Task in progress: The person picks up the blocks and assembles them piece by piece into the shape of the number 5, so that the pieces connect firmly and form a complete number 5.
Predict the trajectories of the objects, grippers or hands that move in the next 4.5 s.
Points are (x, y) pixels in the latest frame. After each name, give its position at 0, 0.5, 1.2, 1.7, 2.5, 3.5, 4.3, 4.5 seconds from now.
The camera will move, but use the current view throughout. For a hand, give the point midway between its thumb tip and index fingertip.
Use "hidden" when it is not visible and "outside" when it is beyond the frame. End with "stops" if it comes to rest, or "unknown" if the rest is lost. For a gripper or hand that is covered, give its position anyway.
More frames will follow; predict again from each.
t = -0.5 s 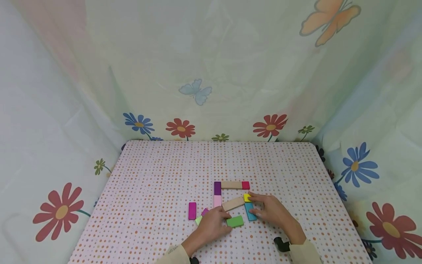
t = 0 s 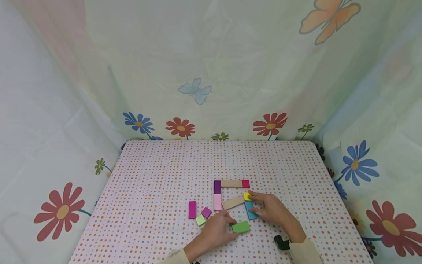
left hand: (247, 230) (249, 233) (255, 234) (256, 233) (257, 233) (209, 200) (203, 205) (202, 206)

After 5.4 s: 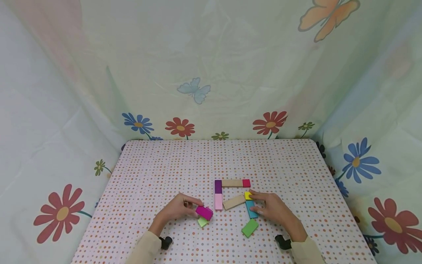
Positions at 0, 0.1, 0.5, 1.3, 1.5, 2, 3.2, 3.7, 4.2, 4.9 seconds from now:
magenta rectangular block: (204, 213) (209, 215) (223, 217) (231, 237) (233, 237) stops
left hand: (210, 210) (215, 213) (228, 217) (236, 235) (238, 236) (242, 237) (243, 238) (243, 239) (235, 225) (213, 209)

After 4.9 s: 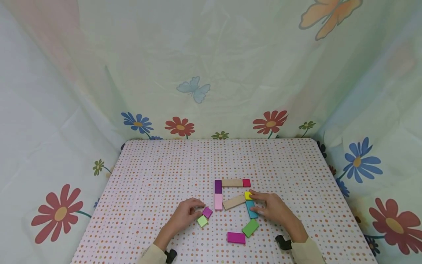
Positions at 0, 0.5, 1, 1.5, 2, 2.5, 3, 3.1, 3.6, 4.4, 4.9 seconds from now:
small magenta square block: (207, 212) (207, 213) (206, 211) (210, 208) (222, 229) (222, 231) stops
left hand: (213, 209) (216, 210) (215, 210) (218, 208) (231, 229) (231, 231) (233, 232) (234, 232) (234, 233) (231, 225) (217, 219)

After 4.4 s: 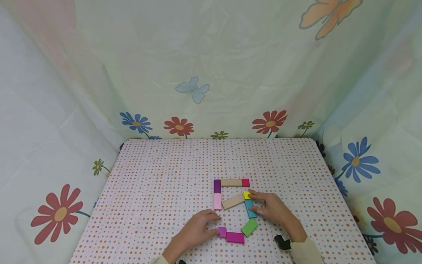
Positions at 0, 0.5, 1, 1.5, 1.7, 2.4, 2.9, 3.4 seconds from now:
small light green square block: hidden (201, 219) (201, 221) (204, 219) (208, 219) (215, 222) stops
left hand: (230, 225) (216, 218) (215, 223) (216, 220) (221, 220) (228, 223) stops

